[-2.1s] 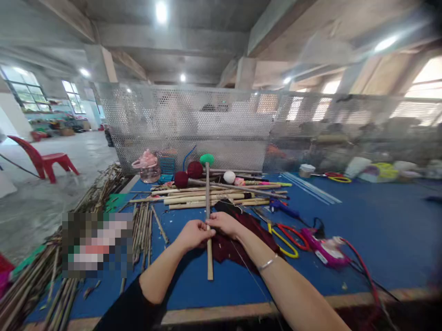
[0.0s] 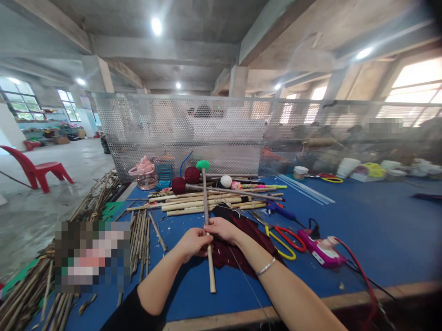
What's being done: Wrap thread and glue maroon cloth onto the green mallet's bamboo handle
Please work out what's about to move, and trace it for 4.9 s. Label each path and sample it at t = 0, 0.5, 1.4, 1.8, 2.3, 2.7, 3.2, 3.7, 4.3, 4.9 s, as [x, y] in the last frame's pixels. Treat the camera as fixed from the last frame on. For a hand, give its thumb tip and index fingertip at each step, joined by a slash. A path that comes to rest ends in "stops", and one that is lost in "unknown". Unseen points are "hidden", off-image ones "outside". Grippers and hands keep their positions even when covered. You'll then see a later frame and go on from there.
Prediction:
green-headed bamboo mallet: [207, 215] [207, 215] [207, 213] [220, 206] [223, 200] [220, 201] [216, 206] [210, 213] stops
maroon-headed mallet: [192, 176] [192, 176] [192, 176] [192, 176] [193, 164] [184, 166] [180, 169] stops
thin grey thread: [243, 272] [244, 272] [244, 272] [248, 262] [248, 248] [247, 249] [249, 267] [250, 273] stops
left hand: [219, 238]/[211, 241] [219, 236]/[210, 240] [222, 234]/[215, 239] [201, 192]/[200, 187] [195, 171]/[190, 157] [187, 169]/[182, 160] [213, 196]/[208, 206] [223, 233]/[213, 238] [218, 234]/[217, 236] [220, 234]/[216, 239]
right hand: [204, 229]/[207, 232] [205, 228]/[207, 229] [208, 223]/[210, 226] [218, 214]/[220, 219] [221, 213]/[223, 217] [220, 214]/[223, 220] [215, 218]/[215, 223] [210, 223]/[209, 227] [209, 223]/[211, 230] [208, 227]/[212, 231]

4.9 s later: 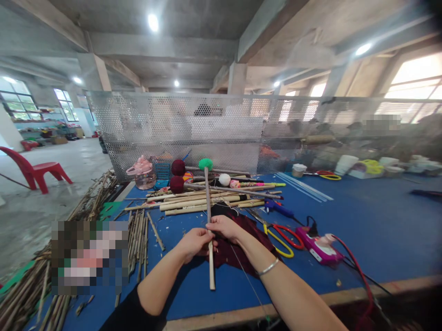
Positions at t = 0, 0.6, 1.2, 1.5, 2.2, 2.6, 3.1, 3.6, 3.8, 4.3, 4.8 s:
green-headed bamboo mallet: [209, 214] [204, 212] [202, 209] [200, 208] [202, 208] [204, 209] [205, 208] [203, 210] [203, 208] [203, 210] [205, 214]
thin grey thread: [245, 272] [244, 274] [244, 274] [241, 272] [241, 271] [241, 272] [241, 271] [242, 271] [243, 269] [241, 270] [237, 261]
right hand: [205, 226]/[210, 229] [202, 224]/[210, 227] [202, 222]/[207, 223] [202, 220]/[201, 224] [205, 219]/[206, 222] [203, 221]/[203, 223] [206, 220]/[203, 221] [206, 223]/[206, 222] [206, 225]/[206, 220] [203, 223]/[204, 222] [203, 225]/[206, 228]

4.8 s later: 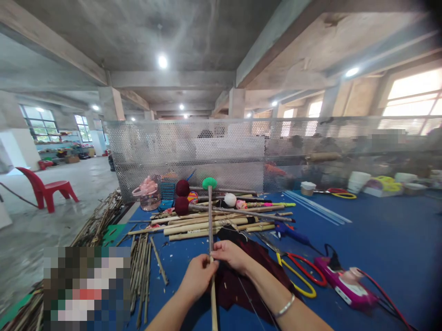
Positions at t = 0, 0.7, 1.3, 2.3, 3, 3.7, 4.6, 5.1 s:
thin grey thread: [249, 303] [256, 316] [259, 321] [259, 320] [258, 320] stops
left hand: [219, 263]/[214, 269] [224, 266]/[218, 270] [224, 270]/[217, 273] [224, 268]/[217, 271] [225, 268]/[221, 270] [224, 270]/[216, 274] [227, 273]/[221, 274] [223, 271]/[217, 272]

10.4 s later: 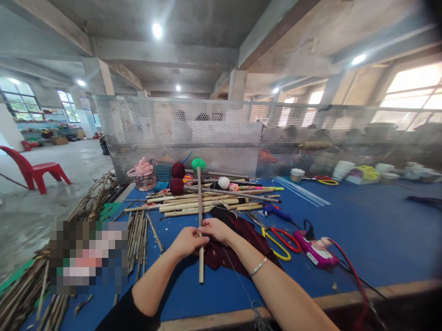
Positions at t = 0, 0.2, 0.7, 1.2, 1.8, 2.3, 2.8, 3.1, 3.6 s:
left hand: [212, 239]/[205, 240] [211, 238]/[210, 238] [211, 236]/[209, 237] [203, 217]/[201, 228] [213, 232]/[210, 236] [211, 237]/[206, 237] stops

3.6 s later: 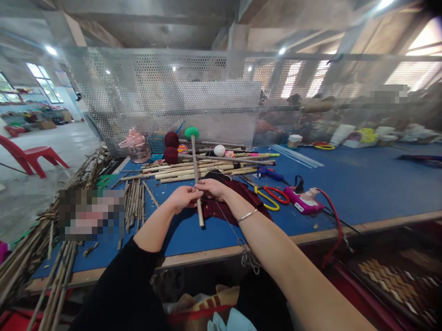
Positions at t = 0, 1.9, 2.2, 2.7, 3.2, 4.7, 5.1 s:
green-headed bamboo mallet: [196, 175] [187, 170] stops
thin grey thread: [229, 223] [267, 220] [222, 213] [215, 211] [224, 212] [229, 209] [226, 217]
left hand: [205, 193]/[200, 196] [187, 180]/[188, 187] [185, 181]/[188, 187] [185, 181]/[188, 187] [187, 180]/[191, 183] [190, 182]/[189, 184] [191, 182]/[193, 185]

